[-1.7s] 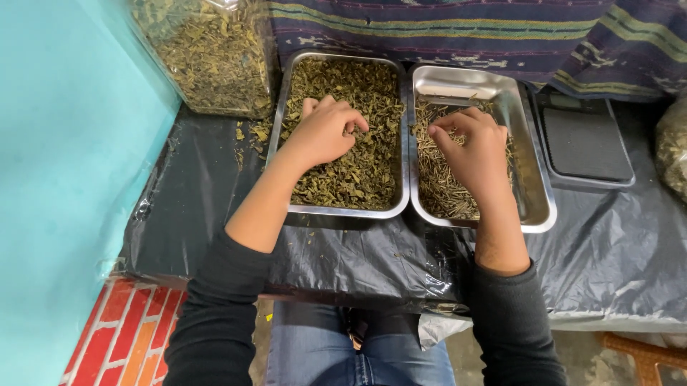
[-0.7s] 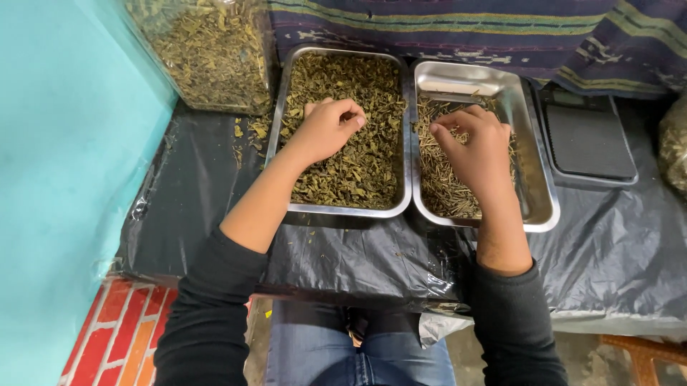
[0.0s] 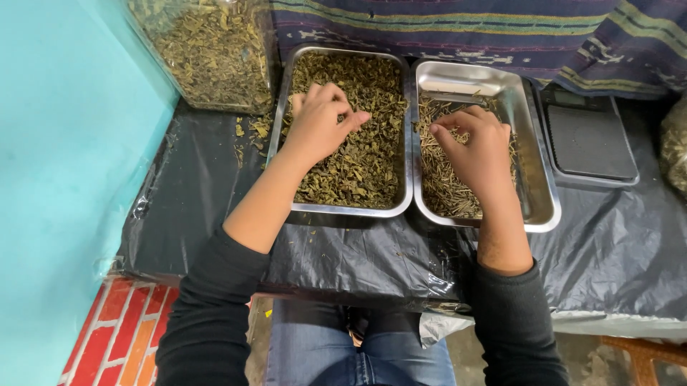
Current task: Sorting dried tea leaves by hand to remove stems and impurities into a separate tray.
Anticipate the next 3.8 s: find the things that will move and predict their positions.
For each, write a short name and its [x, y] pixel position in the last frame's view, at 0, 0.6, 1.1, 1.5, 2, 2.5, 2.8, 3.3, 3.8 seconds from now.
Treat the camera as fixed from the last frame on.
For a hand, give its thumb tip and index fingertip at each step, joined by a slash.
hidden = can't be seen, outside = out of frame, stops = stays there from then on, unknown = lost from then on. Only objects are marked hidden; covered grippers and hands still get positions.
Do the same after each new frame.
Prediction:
left hand: [367, 113]/[353, 127] [372, 140]/[379, 139] [374, 128]/[366, 131] [386, 141]/[391, 134] [386, 145]/[382, 149] [330, 90]/[349, 81] [343, 104]/[325, 86] [327, 121]/[327, 110] [289, 129]/[285, 111]
right hand: [433, 128]/[436, 129] [427, 131]/[430, 129] [430, 129]/[433, 129] [430, 130]/[432, 129] [429, 130]/[431, 130] [431, 128]/[434, 131] [434, 126]/[435, 126] [431, 129]/[431, 128] [402, 153]/[404, 129]

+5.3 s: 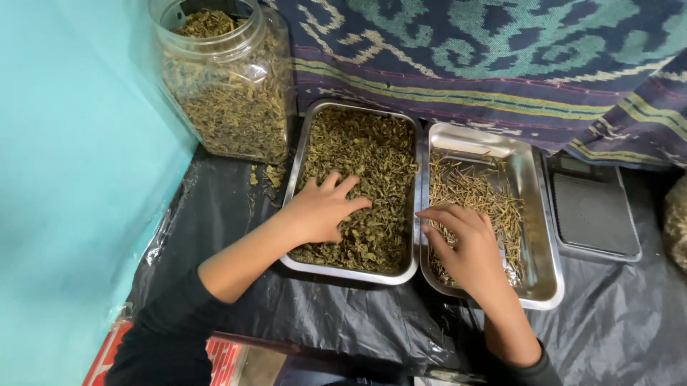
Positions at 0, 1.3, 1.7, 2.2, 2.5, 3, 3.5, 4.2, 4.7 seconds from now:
small dried tea stem: hidden [374, 191] [406, 224] [468, 210] hidden hidden hidden hidden hidden
small dried tea stem: hidden hidden hidden hidden [349, 192] [397, 229] hidden hidden hidden
left hand: [333, 235]/[365, 203] [371, 194]/[363, 194] [400, 221]/[393, 215] [345, 191]/[342, 190] [344, 194]/[340, 192] [388, 225]/[381, 222] [354, 200]/[363, 192] [383, 196]/[387, 197] [338, 196]/[340, 192]
right hand: [424, 227]/[417, 217] [431, 229]/[428, 218] [409, 228]/[412, 231] [465, 212]/[477, 216] [463, 211]/[470, 208] [399, 235]/[403, 231] [471, 211]/[494, 214] [438, 220]/[446, 211] [462, 214]/[474, 209]

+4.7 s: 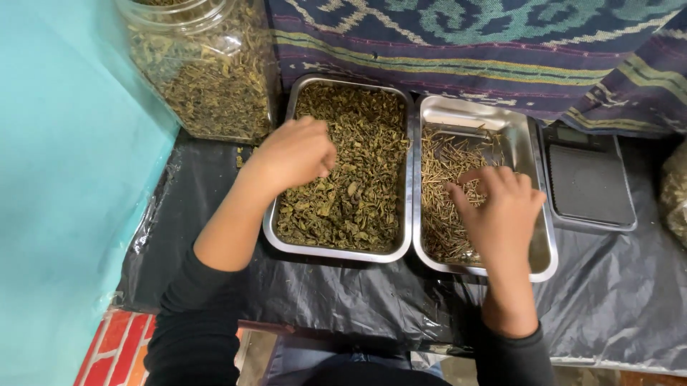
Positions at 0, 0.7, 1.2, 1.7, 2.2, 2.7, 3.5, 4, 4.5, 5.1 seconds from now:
small dried tea stem: [327, 173] [390, 192] [473, 173] hidden hidden hidden hidden hidden hidden hidden
small dried tea stem: hidden hidden hidden hidden hidden hidden hidden [377, 191] [404, 203] hidden
left hand: [326, 176]/[327, 172] [377, 192]/[375, 193] [320, 181]/[324, 175] [348, 156]/[351, 160] [340, 194]/[335, 193] [360, 167]/[369, 165] [324, 177]/[322, 176] [382, 189]/[374, 192] [400, 203]/[385, 206] [346, 219]/[377, 204]
right hand: [453, 188]/[465, 182] [394, 208]/[401, 193] [468, 176]/[482, 182] [456, 176]/[471, 169] [452, 178]/[467, 167] [432, 186]/[437, 176] [425, 191]/[429, 178] [394, 210]/[397, 188] [405, 203]/[407, 202] [473, 185]/[487, 153]

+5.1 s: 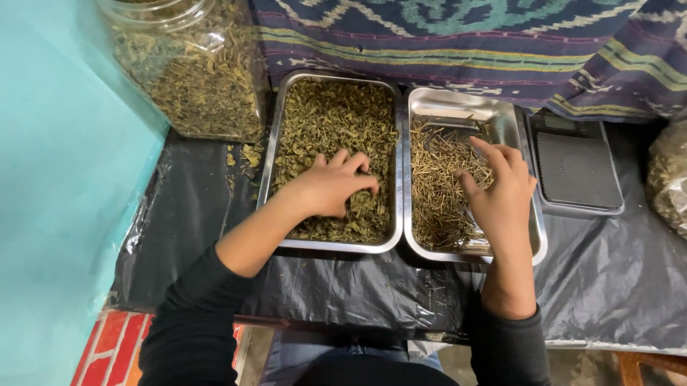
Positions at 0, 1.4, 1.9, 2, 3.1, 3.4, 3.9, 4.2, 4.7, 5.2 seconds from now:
small dried tea stem: hidden hidden hidden hidden [381, 188] [433, 176] hidden hidden hidden hidden
left hand: [339, 213]/[370, 197] [322, 197]/[343, 172] [339, 167]/[352, 168] [338, 160]/[355, 160] [376, 186]/[372, 185] [345, 195]/[348, 194] [353, 193]/[348, 192] [358, 170]/[352, 173] [341, 195]/[343, 196] [350, 195]/[349, 196]
right hand: [462, 174]/[475, 141] [470, 162]/[472, 147] [471, 161]/[471, 148] [470, 161]/[470, 149] [379, 196]/[387, 194] [431, 173]/[435, 185] [455, 168]/[469, 176] [455, 167]/[466, 175] [448, 168]/[457, 174] [443, 170]/[450, 173]

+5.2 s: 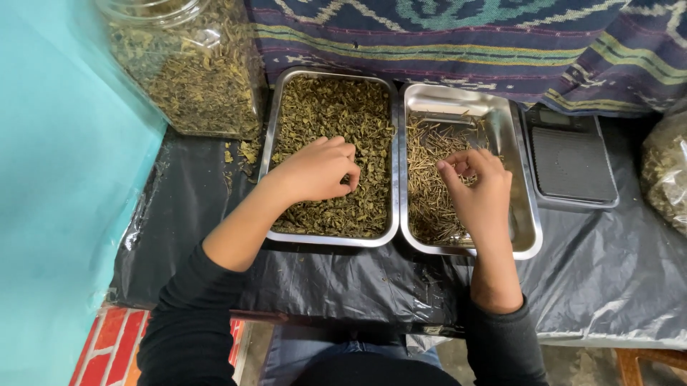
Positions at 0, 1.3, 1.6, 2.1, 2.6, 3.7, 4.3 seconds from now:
left hand: [348, 190]/[346, 191] [318, 183]/[310, 186] [317, 190]/[322, 185] [327, 172]/[330, 170] [355, 164]/[357, 170] [341, 161]/[342, 161] [337, 155]/[341, 146]
right hand: [439, 164]/[446, 167] [436, 166]/[447, 171] [430, 167]/[439, 174] [431, 168]/[439, 171] [415, 176]/[422, 174] [429, 169]/[439, 168] [436, 165]/[446, 169]

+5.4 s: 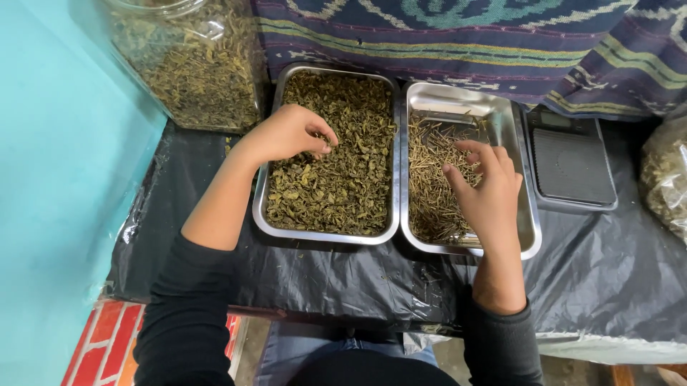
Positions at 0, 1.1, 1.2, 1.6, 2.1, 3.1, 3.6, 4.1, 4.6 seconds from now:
pinch of dried tea leaves: hidden hidden hidden hidden hidden [321, 108] [325, 120] [335, 138] hidden
left hand: [330, 152]/[336, 146] [269, 58]/[281, 53] [272, 57]/[284, 53] [286, 71]/[294, 65] [305, 112]/[315, 94] [322, 121]/[329, 112] [326, 132]/[333, 136] [335, 147]/[342, 143] [335, 156]/[336, 151]
right hand: [445, 170]/[459, 148] [440, 173]/[453, 150] [438, 173]/[450, 149] [440, 170]/[453, 149] [432, 170]/[443, 147] stops

